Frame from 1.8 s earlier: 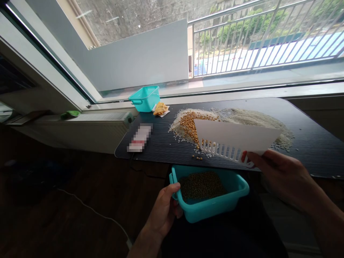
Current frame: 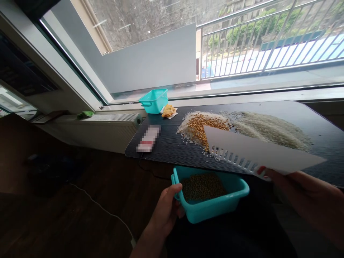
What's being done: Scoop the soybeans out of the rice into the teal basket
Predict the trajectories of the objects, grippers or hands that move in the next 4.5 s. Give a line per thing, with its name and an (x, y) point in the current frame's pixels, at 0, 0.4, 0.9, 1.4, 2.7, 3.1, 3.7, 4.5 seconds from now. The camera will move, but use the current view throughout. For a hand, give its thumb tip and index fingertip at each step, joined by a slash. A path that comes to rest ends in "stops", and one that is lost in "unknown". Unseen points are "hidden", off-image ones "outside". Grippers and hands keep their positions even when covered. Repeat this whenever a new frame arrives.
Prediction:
white slotted plastic scraper: (254, 153) (248, 149) (241, 139) (222, 135) (232, 137) (252, 146) (258, 153) (260, 155)
teal basket with dark beans: (209, 193) (222, 198) (221, 197) (221, 197) (222, 198) (226, 200) (229, 200) (229, 200)
left hand: (181, 183)/(177, 199) (191, 185)/(187, 200) (191, 184)/(187, 200) (191, 185)/(186, 200) (192, 184)/(187, 202) (195, 185)/(190, 203) stops
right hand: (264, 176)/(261, 174) (262, 168)/(259, 171) (255, 157)/(249, 157) (237, 148)/(237, 149) (249, 151)/(243, 149) (271, 166)/(265, 166) (274, 174)/(267, 172) (277, 176)/(269, 173)

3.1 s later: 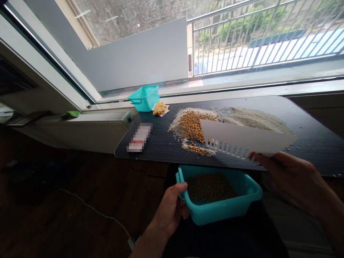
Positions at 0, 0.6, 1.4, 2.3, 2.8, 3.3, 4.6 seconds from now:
white slotted plastic scraper: (241, 140) (246, 147) (248, 148) (249, 154) (249, 154) (228, 154) (246, 150)
right hand: (258, 159)/(252, 159) (260, 166)/(254, 164) (263, 168)/(256, 165) (264, 176)/(258, 168) (259, 179)/(254, 170) (244, 174)/(237, 170) (253, 173)/(250, 169)

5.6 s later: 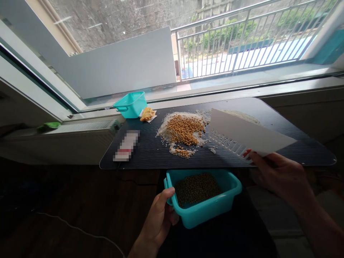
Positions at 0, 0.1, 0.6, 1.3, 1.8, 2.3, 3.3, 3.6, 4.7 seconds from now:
white slotted plastic scraper: (243, 135) (234, 135) (216, 142) (232, 160) (219, 145) (221, 145) (217, 148) (217, 148) (210, 155)
right hand: (249, 153)/(247, 152) (241, 152)/(239, 153) (227, 157)/(224, 155) (250, 179)/(246, 176) (232, 162)/(228, 160) (232, 164)/(228, 160) (228, 168)/(226, 166) (227, 167)/(225, 166) (223, 172)/(220, 170)

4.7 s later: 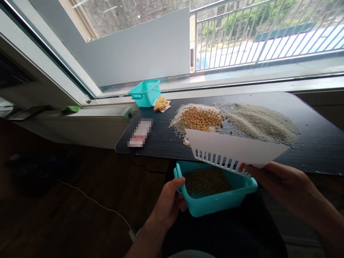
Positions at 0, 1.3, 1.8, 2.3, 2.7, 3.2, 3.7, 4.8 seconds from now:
white slotted plastic scraper: (230, 150) (250, 143) (247, 142) (247, 144) (248, 145) (228, 150) (235, 146) (236, 134)
right hand: (246, 170)/(240, 168) (261, 165)/(256, 161) (259, 163)/(254, 162) (258, 165)/(252, 161) (259, 169)/(253, 163) (242, 168)/(236, 166) (249, 165)/(244, 163) (246, 152)/(243, 152)

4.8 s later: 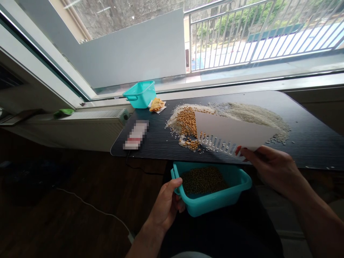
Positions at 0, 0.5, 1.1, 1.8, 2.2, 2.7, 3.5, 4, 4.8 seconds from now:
white slotted plastic scraper: (230, 133) (228, 138) (227, 139) (231, 141) (228, 143) (228, 146) (215, 143) (181, 142) (246, 141)
teal basket with dark beans: (210, 187) (211, 187) (210, 188) (209, 186) (208, 186) (208, 186) (205, 186) (186, 181) (198, 185)
left hand: (181, 177)/(178, 192) (181, 178)/(178, 193) (182, 178)/(178, 193) (180, 178)/(177, 192) (180, 177)/(176, 193) (180, 176)/(177, 192) (177, 176)/(173, 191) (161, 175)/(156, 191) (172, 176)/(168, 190)
right hand: (240, 151)/(238, 150) (243, 157)/(238, 155) (240, 157)/(235, 154) (244, 160)/(240, 156) (243, 162)/(239, 158) (243, 165)/(238, 160) (229, 161)/(224, 159) (197, 154)/(194, 155) (252, 162)/(249, 158)

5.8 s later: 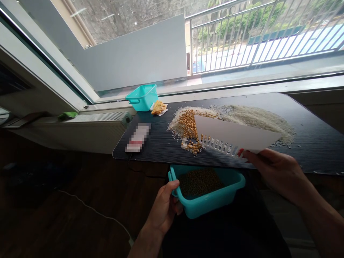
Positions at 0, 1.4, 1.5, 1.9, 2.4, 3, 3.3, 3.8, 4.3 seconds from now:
white slotted plastic scraper: (232, 135) hidden hidden (240, 154) (235, 146) (233, 144) (231, 146) (229, 146) (235, 145)

